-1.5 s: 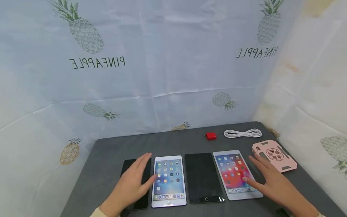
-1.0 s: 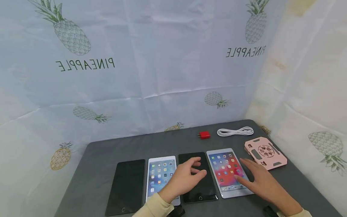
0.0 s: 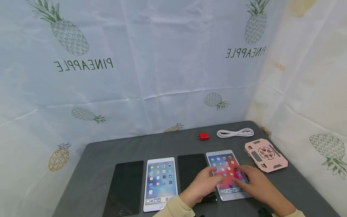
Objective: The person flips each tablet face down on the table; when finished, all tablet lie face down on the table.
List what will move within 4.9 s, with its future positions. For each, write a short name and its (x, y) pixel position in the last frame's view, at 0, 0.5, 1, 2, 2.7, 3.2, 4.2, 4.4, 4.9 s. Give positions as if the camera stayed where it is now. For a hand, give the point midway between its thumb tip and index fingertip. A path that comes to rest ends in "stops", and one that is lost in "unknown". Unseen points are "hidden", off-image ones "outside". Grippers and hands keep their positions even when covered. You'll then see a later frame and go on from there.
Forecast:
left hand: (223, 176) (220, 171) (220, 170) (222, 169) (226, 168) (225, 166) (224, 159) (223, 158) (226, 159)
right hand: (235, 176) (235, 175) (234, 176) (231, 174) (226, 173) (224, 171) (223, 169) (224, 169) (227, 166)

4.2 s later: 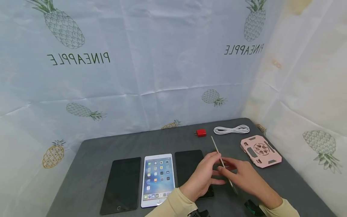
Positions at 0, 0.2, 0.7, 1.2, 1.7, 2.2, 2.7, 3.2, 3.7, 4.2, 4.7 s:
gold-backed white tablet with red wallpaper: (223, 165) (224, 164) (226, 164) (229, 164) (231, 164) (233, 165) (233, 166) (230, 171) (228, 171) stops
left hand: (221, 155) (220, 154) (223, 155) (225, 158) (221, 160) (219, 160) (218, 162) (220, 162) (223, 164) (223, 166) (203, 161)
right hand: (220, 165) (222, 165) (224, 162) (230, 159) (238, 158) (244, 159) (246, 160) (243, 170) (241, 172) (241, 172) (228, 163)

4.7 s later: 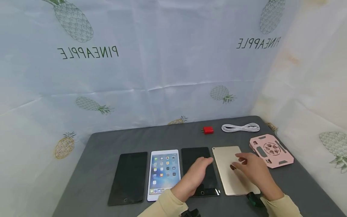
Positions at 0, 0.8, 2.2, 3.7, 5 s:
left hand: (211, 160) (190, 158) (183, 154) (183, 150) (192, 156)
right hand: (235, 162) (202, 163) (200, 161) (191, 158) (193, 157)

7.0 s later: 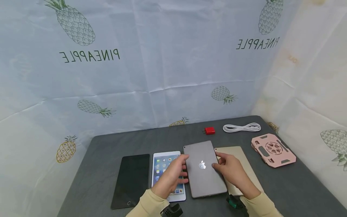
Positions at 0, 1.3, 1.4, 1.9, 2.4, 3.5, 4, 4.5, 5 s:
left hand: (187, 160) (194, 161) (194, 162) (189, 162) (156, 163) (153, 164) (153, 162) (150, 160) (149, 157)
right hand: (215, 161) (212, 168) (212, 168) (205, 166) (172, 170) (170, 172) (169, 171) (170, 170) (170, 168)

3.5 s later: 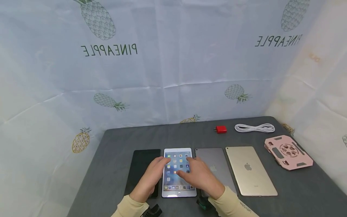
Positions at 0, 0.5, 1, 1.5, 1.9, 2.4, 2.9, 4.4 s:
gold-backed white tablet with blue wallpaper: (178, 172) (178, 171) (179, 169) (180, 168) (182, 167) (184, 166) (183, 165) (189, 163)
left hand: (165, 159) (165, 157) (163, 155) (162, 152) (163, 151) (169, 150) (171, 149) (177, 158)
right hand: (182, 168) (181, 167) (181, 166) (182, 164) (182, 162) (181, 159) (180, 158) (189, 152)

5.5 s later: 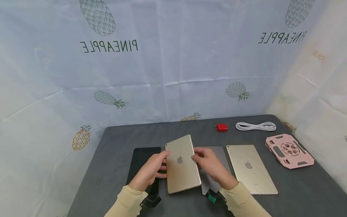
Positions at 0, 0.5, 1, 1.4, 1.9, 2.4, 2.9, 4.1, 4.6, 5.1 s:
left hand: (168, 156) (168, 159) (170, 161) (171, 164) (167, 160) (127, 163) (128, 168) (129, 162) (131, 159) (136, 156)
right hand: (191, 156) (191, 167) (190, 171) (190, 172) (186, 169) (153, 170) (147, 170) (148, 168) (149, 165) (149, 162)

